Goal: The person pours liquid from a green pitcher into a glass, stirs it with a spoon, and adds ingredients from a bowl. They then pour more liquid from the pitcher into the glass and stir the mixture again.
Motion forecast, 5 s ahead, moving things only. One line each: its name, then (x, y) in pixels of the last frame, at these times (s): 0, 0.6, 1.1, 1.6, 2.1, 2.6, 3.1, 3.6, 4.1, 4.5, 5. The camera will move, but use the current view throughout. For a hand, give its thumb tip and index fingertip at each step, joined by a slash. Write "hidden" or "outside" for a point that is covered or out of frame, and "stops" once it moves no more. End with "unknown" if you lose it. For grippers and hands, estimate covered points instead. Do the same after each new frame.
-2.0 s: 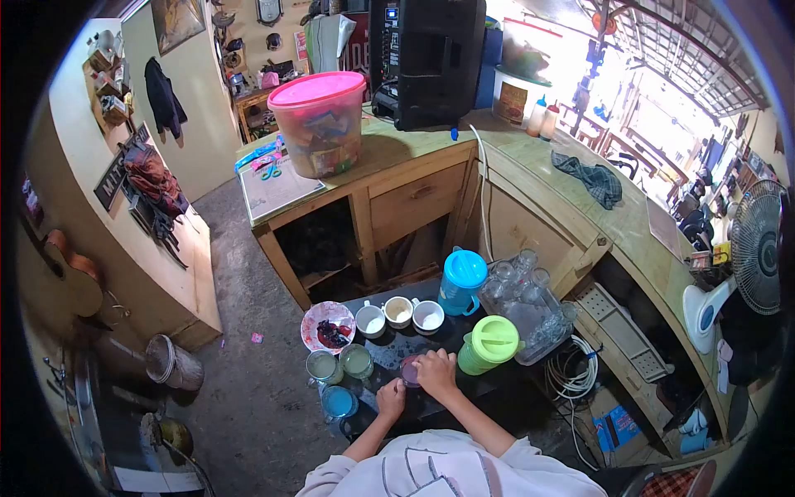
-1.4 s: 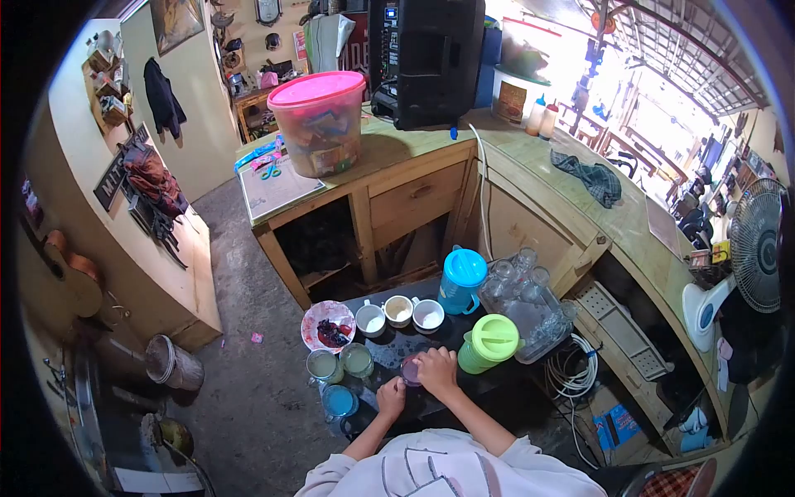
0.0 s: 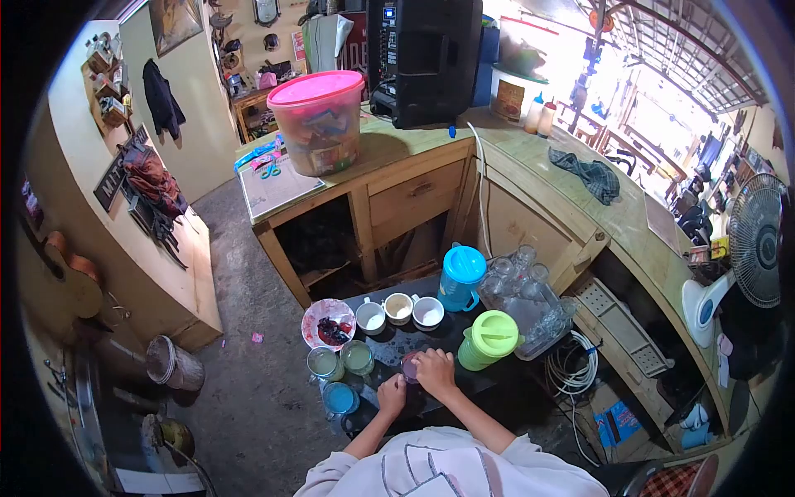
green pitcher: (488, 340) (488, 340) (488, 340) (488, 340) (488, 340) (482, 342) (467, 338) (467, 341) (468, 340) (471, 335) (465, 333)
right hand: (416, 360)/(418, 359) (417, 359)/(417, 359) (416, 362)/(418, 363) (415, 362)/(419, 355) (521, 334)/(522, 328) (515, 329)/(508, 334) (498, 308)/(498, 324) (481, 309)/(484, 314) (468, 310)/(472, 315) (470, 306)/(474, 312) (486, 303)/(489, 307)

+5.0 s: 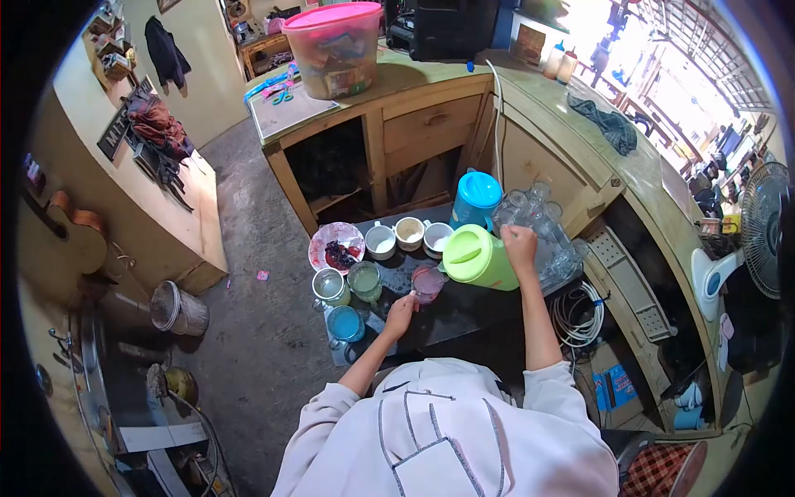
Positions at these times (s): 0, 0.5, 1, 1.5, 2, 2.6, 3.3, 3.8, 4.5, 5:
left hand: (411, 293)/(414, 309) (412, 295)/(413, 309) (414, 295)/(415, 308) (414, 293)/(415, 307) (414, 294)/(416, 310) (417, 295)/(419, 309) (419, 296)/(419, 310) (427, 298)/(419, 314) stops
right hand: (503, 225)/(505, 232) (529, 258)/(523, 263) (451, 285)/(462, 274) (434, 278)/(431, 274) stops

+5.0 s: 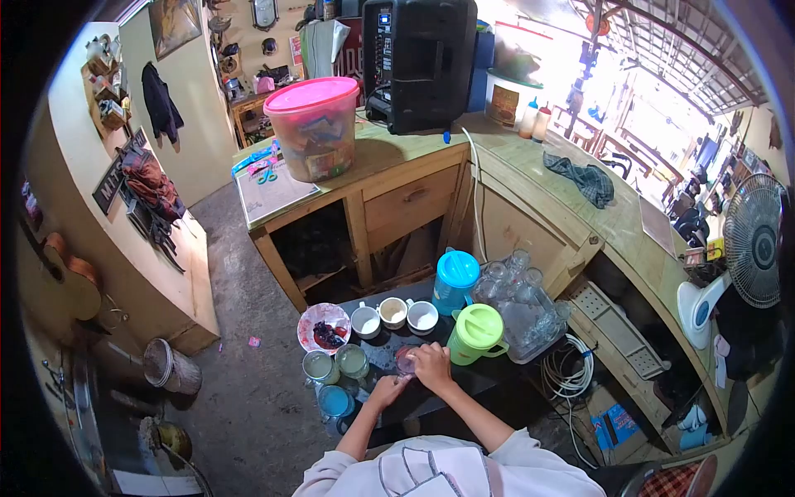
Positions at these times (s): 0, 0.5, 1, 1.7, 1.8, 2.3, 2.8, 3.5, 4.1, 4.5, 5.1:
glass mug of pink drink: (406, 360) (404, 360) (406, 360) (399, 368) (394, 373) (379, 383) (376, 390) stops
metal spoon: hidden hidden hidden (402, 364) (397, 369) (381, 381) (380, 388) (386, 397) hidden hidden hidden
clear glass mug: (544, 327) (544, 327) (544, 327) (544, 327) (544, 327) (544, 327) (544, 327) (544, 327) (543, 322) (558, 309) (440, 334)
left hand: (410, 376)/(399, 392) (409, 377)/(400, 391) (410, 376)/(400, 390) (397, 386)/(395, 391) (393, 389)/(390, 395) (389, 417)/(374, 405) (384, 430)/(360, 408) (414, 441)/(417, 442) (429, 424)/(431, 426) (442, 404)/(441, 406) (430, 354)/(442, 359)
right hand: (412, 357)/(412, 356) (411, 358)/(411, 357) (411, 358)/(411, 356) (407, 363)/(405, 361) (403, 367)/(401, 365) (388, 375)/(386, 375) (389, 382)/(386, 382) (443, 360)/(441, 354) (543, 313)/(559, 298) (559, 297)/(569, 288) (474, 344)/(469, 322)

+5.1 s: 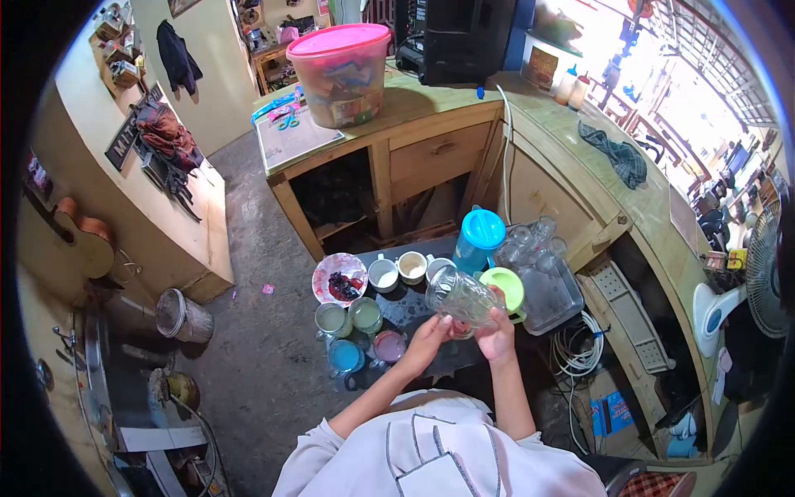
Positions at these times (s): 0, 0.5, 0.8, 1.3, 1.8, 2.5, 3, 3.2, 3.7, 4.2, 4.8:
metal spoon: hidden hidden hidden (384, 343) (371, 349) (387, 351) (394, 341) (399, 340) (407, 337) (422, 308) (437, 313)
clear glass mug: (461, 297) (438, 326) (430, 323) (428, 315) stops
dark syrup pouch: (339, 285) (339, 285) (339, 285) (339, 285) (339, 285) (339, 285) (339, 286) (343, 288) (347, 288) (328, 255) (400, 304)
left hand: (449, 317)/(460, 323) (442, 344)/(442, 350) (435, 350)/(436, 340) (425, 395)/(427, 392) (305, 295)/(315, 306) (323, 277)/(328, 275) (327, 283)/(333, 278) (338, 288)/(347, 281) (343, 286)/(341, 278) (320, 238)/(330, 243) (407, 308)/(406, 303)
right hand: (495, 311)/(492, 287) (451, 322)/(452, 317) (443, 322)/(445, 315) (403, 340)/(408, 332) (385, 348)/(384, 345) (414, 349)/(415, 348) (443, 331)/(434, 337) (452, 332)/(443, 335) (461, 327)/(450, 334) (486, 309)/(471, 312) (483, 323)/(467, 320)

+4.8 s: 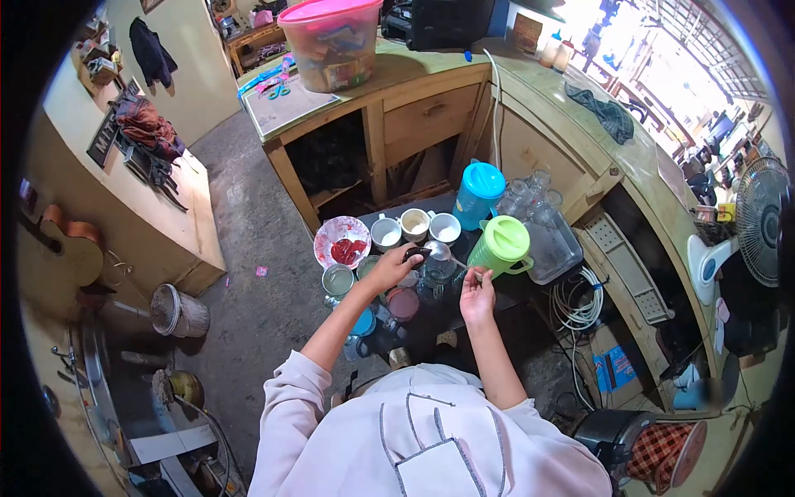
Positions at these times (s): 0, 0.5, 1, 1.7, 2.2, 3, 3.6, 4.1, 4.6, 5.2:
metal spoon: (452, 258) (454, 262) (456, 262) (465, 259) (462, 264) (445, 269) (443, 269) (443, 270) (446, 267) (436, 261)
dark syrup pouch: (412, 255) (417, 255) (418, 251) (343, 199) (327, 243) stops
left hand: (421, 257)/(418, 253) (423, 258)/(417, 254) (423, 253)/(416, 250) (346, 207)/(339, 194) (329, 247)/(320, 234) (451, 313)/(435, 296) (440, 290)/(436, 294) stops
right hand: (494, 269)/(479, 269) (487, 273)/(477, 273) (487, 272)/(478, 273) (494, 272)/(487, 271) (498, 279)/(489, 278) (471, 258)/(461, 263) (465, 258)/(457, 265) (464, 260)/(459, 265) (457, 246)/(454, 254) (425, 234)/(431, 237)

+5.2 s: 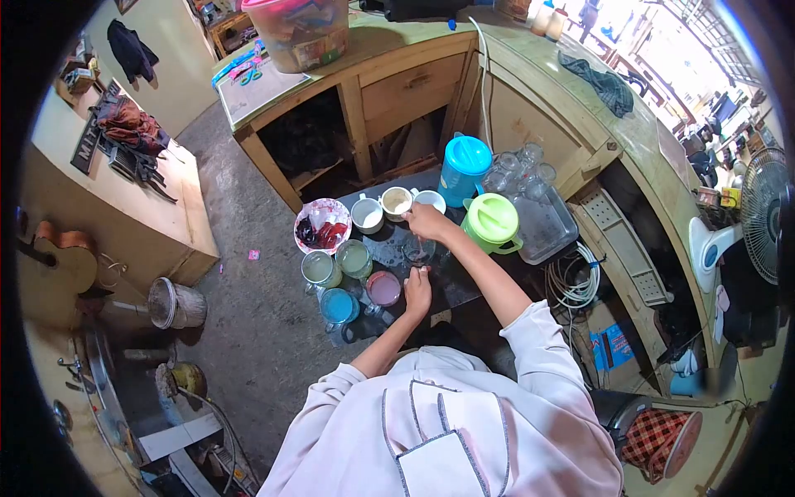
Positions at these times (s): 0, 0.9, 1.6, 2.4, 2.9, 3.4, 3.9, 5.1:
metal spoon: (417, 244) (413, 254) (421, 247) (411, 255) (436, 263) (435, 245) (399, 202) (402, 200)
right hand: (405, 215)/(412, 218) (427, 252)/(417, 250) (430, 239)/(427, 234) (424, 264)/(416, 255) (454, 274)/(459, 266) (460, 250)/(460, 241) (406, 196)/(402, 192) (409, 191)/(407, 191)

